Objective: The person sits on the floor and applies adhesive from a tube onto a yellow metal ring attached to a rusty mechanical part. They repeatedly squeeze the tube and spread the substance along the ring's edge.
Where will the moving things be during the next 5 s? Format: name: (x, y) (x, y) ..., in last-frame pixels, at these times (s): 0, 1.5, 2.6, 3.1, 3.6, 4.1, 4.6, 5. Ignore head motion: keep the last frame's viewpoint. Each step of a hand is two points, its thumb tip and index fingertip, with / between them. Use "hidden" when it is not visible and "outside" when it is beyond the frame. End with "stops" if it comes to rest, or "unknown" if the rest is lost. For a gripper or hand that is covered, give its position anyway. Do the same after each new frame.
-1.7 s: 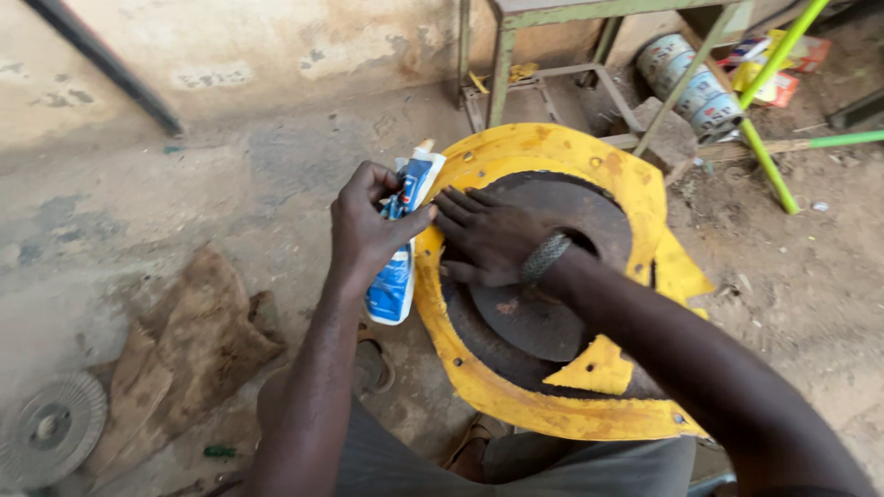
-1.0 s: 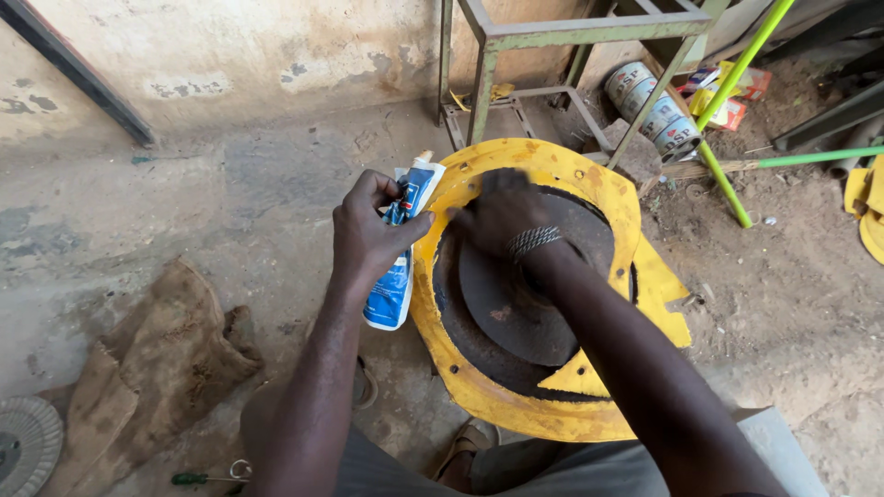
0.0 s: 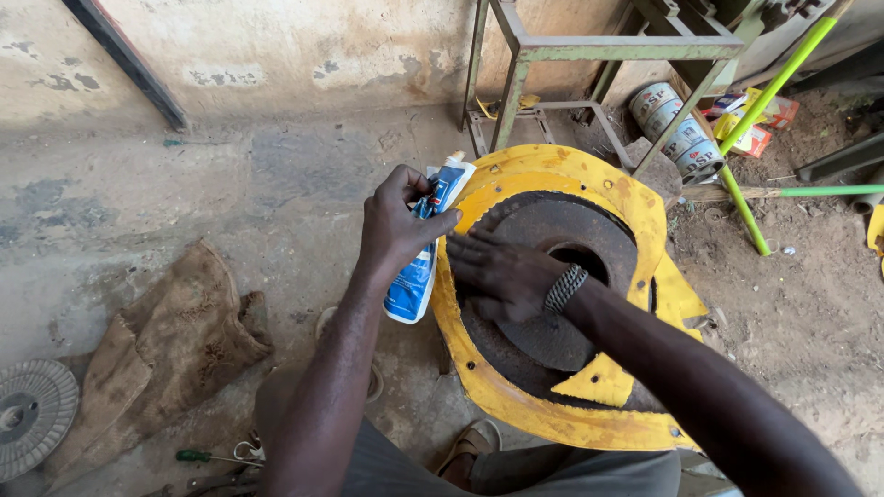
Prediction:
blue and white adhesive tube: (427, 240) (430, 242) (626, 285) (629, 254) (500, 256) (442, 275) (444, 299) (476, 336)
yellow ring-shaped gasket: (447, 304) (480, 299) (538, 290) stops
left hand: (455, 213)/(425, 195) (462, 212)/(430, 187) (663, 283)/(624, 288) (618, 267)/(605, 251) (522, 241)/(500, 254) (461, 263)/(445, 259) (465, 279)/(446, 277) (506, 325)/(495, 325)
right hand: (474, 307)/(444, 260) (596, 288)/(616, 268) (796, 306)/(698, 259) (816, 304)/(711, 260) (646, 241)/(620, 204) (673, 304)/(639, 260) (688, 397)/(655, 327) (683, 398)/(674, 334)

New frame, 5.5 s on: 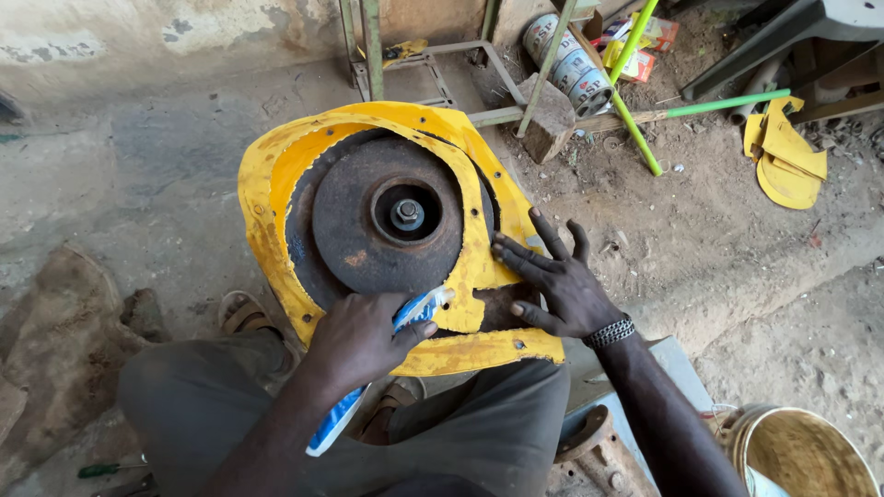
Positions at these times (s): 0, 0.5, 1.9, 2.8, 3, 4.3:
blue and white adhesive tube: (403, 324) (350, 266) (328, 269) (283, 273) (275, 280) (253, 298)
yellow ring-shaped gasket: (269, 255) (262, 240) (272, 222) (283, 159) (274, 155) (261, 183)
left hand: (432, 324)/(405, 312) (380, 246)/(381, 242) (357, 244)/(359, 241) (301, 236)/(310, 245) (286, 242)/(300, 248) (260, 280)/(269, 278)
right hand: (511, 308)/(502, 244) (524, 333)/(504, 280) (545, 310)/(568, 263) (501, 271)/(508, 211) (492, 230)/(496, 177) (474, 207)/(483, 153)

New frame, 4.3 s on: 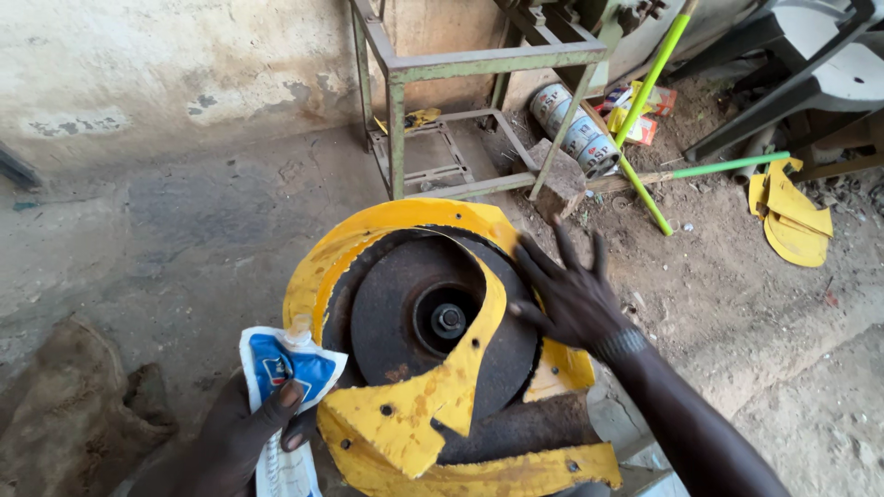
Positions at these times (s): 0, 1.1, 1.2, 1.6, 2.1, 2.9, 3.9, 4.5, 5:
blue and white adhesive tube: (286, 407) outside outside outside outside outside outside outside (58, 437)
yellow ring-shaped gasket: (307, 297) (406, 431) (387, 456) outside (226, 445) (271, 464) (285, 466) (308, 472) (325, 402)
left hand: (295, 389)/(301, 381) outside/(42, 489) outside outside outside outside outside outside unknown
right hand: (510, 300)/(516, 243) (427, 250)/(420, 206) (403, 257)/(395, 209) (335, 344)/(305, 287) (368, 461)/(331, 388) (455, 479)/(382, 432) (542, 493)/(461, 458) (566, 486)/(518, 437) outside/(415, 477)

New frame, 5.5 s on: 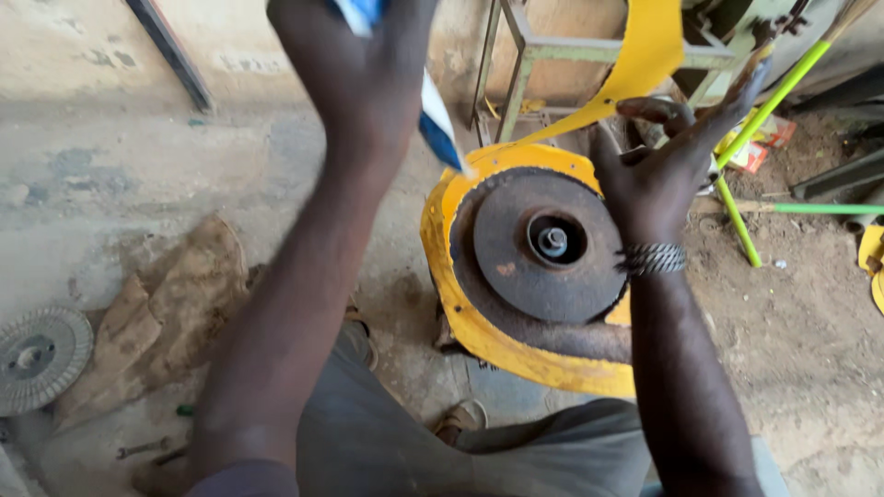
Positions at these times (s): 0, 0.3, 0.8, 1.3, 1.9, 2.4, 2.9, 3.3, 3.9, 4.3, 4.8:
blue and white adhesive tube: (421, 90) (534, 180) (420, 231) (425, 233) (431, 254) (418, 266) (395, 273) (385, 261) (353, 249) (382, 245) (382, 324)
yellow ring-shaped gasket: (532, 145) (558, 125) (480, 171) (462, 198) (463, 205) (461, 207) (455, 209) (429, 232) (441, 200) (447, 201) (436, 219)
left hand: outside (568, 193)/(554, 160) (462, 228)/(436, 214) (457, 236)/(429, 216) (458, 253)/(428, 232) (452, 271)/(418, 253) (427, 289)/(404, 253) (419, 281)/(396, 246) (390, 277)/(369, 244) (413, 260)/(381, 247) (422, 336)/(392, 306)
right hand: (603, 144)/(747, 85) (684, 66)/(661, 53) (663, 177)/(668, 124) (647, 215)/(672, 148) (617, 226)/(650, 149) (613, 228)/(652, 154) (604, 227)/(643, 158) (641, 231)/(684, 172) (665, 356)/(704, 302) (656, 366)/(682, 311) (615, 433)/(645, 361)

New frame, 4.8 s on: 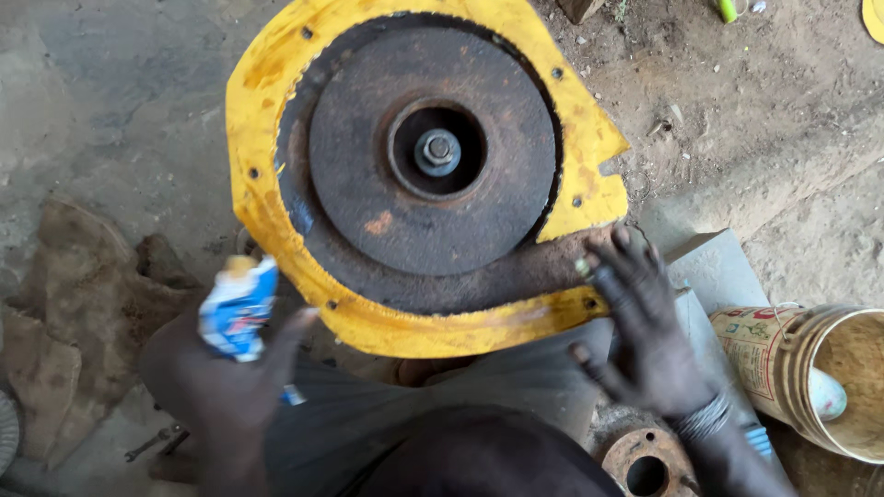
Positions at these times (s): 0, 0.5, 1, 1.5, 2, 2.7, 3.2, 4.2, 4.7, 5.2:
blue and white adhesive tube: (246, 324) (319, 300) (318, 299) (314, 307) (313, 307) (318, 303) (329, 300) (267, 317) (250, 266) (284, 195)
yellow ring-shaped gasket: (256, 145) (257, 152) (259, 148) (255, 147) (255, 146) (255, 172) (247, 194) stops
left hand: (307, 313)/(252, 291) (365, 304)/(318, 282) (365, 302)/(316, 279) (361, 301)/(318, 284) (360, 302)/(316, 284) (353, 293)/(317, 280) (362, 286)/(331, 270) (275, 301)/(286, 286) (248, 264)/(245, 259) (307, 165)/(301, 146)
right hand: (563, 345)/(586, 258) (638, 310)/(642, 296) (578, 344)/(634, 272) (577, 353)/(638, 289) (509, 351)/(578, 278) (374, 389)/(400, 300) (511, 340)/(580, 278) (362, 330)/(292, 248) (400, 318)/(334, 268) (333, 174)/(286, 74)

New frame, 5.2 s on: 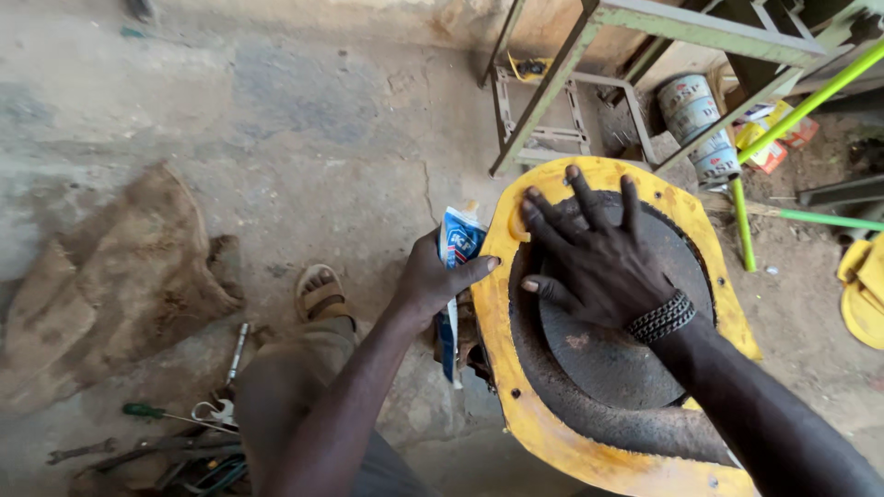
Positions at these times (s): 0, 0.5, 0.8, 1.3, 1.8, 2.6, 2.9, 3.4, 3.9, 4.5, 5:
blue and white adhesive tube: (454, 276) (456, 280) (455, 271) (451, 275) (444, 277) (441, 279) (442, 278) (436, 279) (434, 277) (424, 276) (415, 273)
left hand: (493, 263)/(485, 245) (484, 255)/(485, 243) (484, 251)/(481, 245) (485, 257)/(481, 241) (461, 222)/(471, 229) (469, 250)/(471, 239) (468, 256)/(472, 238) (462, 252)/(466, 231) (460, 253)/(465, 227) (451, 254)/(453, 218) (443, 255)/(441, 213)
right hand: (527, 284)/(531, 201) (501, 347)/(513, 250) (522, 410)/(512, 320) outside/(550, 453) (513, 348)/(491, 259) outside/(557, 419) outside/(527, 420) (495, 476)/(507, 401) outside/(552, 442) (456, 474)/(511, 402) outside/(722, 468)

